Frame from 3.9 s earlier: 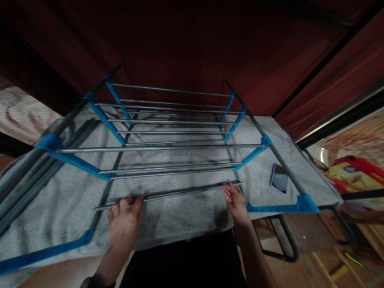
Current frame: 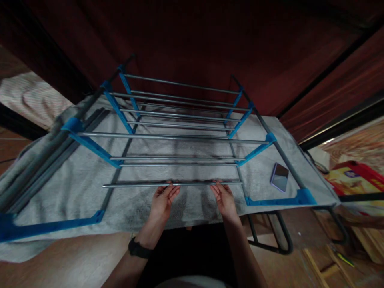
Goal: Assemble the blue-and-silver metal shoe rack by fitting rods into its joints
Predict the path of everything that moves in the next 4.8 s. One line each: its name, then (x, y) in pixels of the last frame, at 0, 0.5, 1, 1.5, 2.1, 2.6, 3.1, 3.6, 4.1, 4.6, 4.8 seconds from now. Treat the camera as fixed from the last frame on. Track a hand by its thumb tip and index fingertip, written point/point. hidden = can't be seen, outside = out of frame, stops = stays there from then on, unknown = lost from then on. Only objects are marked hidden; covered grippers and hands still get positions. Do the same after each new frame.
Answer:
silver metal rod: (179, 183) (181, 182) (180, 183) (182, 185) (183, 184) (188, 186) (187, 186) (186, 186) (185, 184) (181, 181) (176, 178)
left hand: (174, 185)/(168, 185) (176, 184)/(170, 188) (179, 186)/(174, 185) (183, 186)/(178, 186) (159, 185)/(159, 184) (132, 186)/(128, 187) (116, 187)/(117, 187) (112, 185)/(114, 187) (111, 180)/(108, 179) (126, 171)/(130, 172) (157, 171)/(156, 169)
right hand: (217, 183)/(220, 184) (212, 183)/(216, 185) (211, 183)/(214, 184) (209, 185)/(212, 185) (237, 181)/(238, 184) unknown

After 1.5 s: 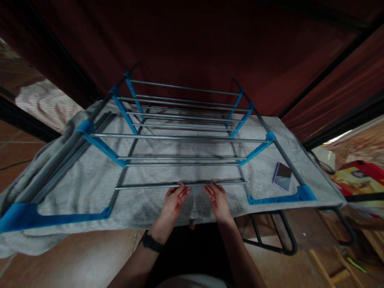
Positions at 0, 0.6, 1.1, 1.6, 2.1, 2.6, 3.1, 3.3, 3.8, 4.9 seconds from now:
silver metal rod: (185, 184) (186, 183) (190, 185) (190, 185) (189, 185) (187, 183) (184, 180) (179, 177) (190, 134) (184, 186)
left hand: (186, 185)/(181, 185) (163, 184)/(162, 183) (137, 185)/(134, 185) (122, 185)/(124, 185) (119, 184)/(121, 186) (118, 179)/(116, 178) (133, 169)/(136, 170) (161, 169)/(160, 168) (193, 183)/(192, 168) (169, 194)/(172, 191)
right hand: (211, 184)/(214, 184) (239, 180)/(240, 183) unknown

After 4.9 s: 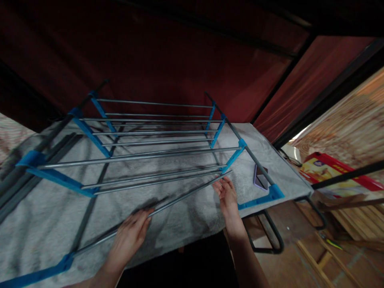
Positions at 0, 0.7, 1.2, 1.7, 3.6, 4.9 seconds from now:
left hand: (150, 219)/(153, 215) (145, 217)/(148, 214) (146, 217)/(150, 214) (145, 216)/(150, 212) (93, 216)/(79, 220) (100, 213)/(96, 220)

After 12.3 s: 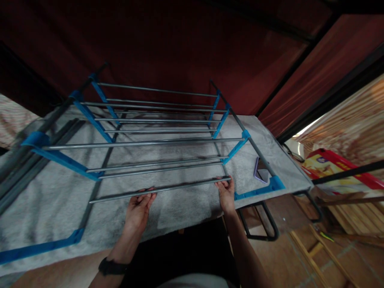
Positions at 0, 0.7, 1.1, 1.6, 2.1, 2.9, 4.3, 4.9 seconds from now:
silver metal rod: (169, 189) (171, 189) (170, 188) (170, 182) (175, 177) (131, 171) (165, 189) (167, 191)
left hand: (153, 192)/(144, 194) (152, 192)/(144, 194) (151, 192)/(144, 194) (157, 182)/(154, 182) (161, 178)/(161, 177) (161, 180)/(160, 171) (151, 199)/(160, 193) (152, 199)/(161, 194)
right hand: (219, 182)/(227, 176) (220, 182)/(227, 177) (221, 182)/(228, 178) (224, 182)/(230, 181) (224, 183)/(230, 183) (190, 196)/(192, 193) (216, 181)/(218, 179) (219, 174)/(224, 178)

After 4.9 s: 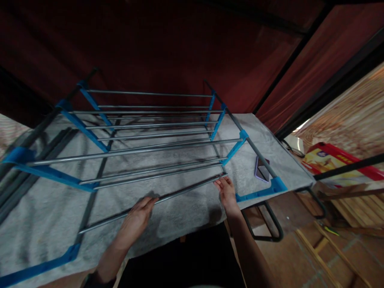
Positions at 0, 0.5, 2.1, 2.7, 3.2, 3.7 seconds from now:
left hand: (151, 207)/(160, 200) (155, 205)/(159, 202) (133, 202)/(133, 207) (125, 202)/(118, 206) (128, 201)/(121, 207) (129, 202)/(121, 207)

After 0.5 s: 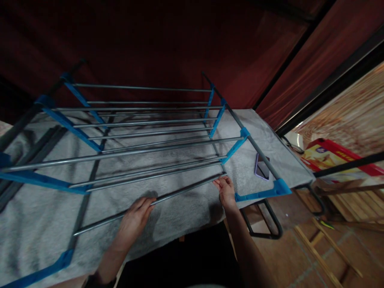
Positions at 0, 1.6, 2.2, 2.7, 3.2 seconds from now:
left hand: (152, 206)/(156, 203) (128, 206)/(129, 210) (120, 204)/(114, 209) (123, 203)/(116, 210) (124, 204)/(116, 210)

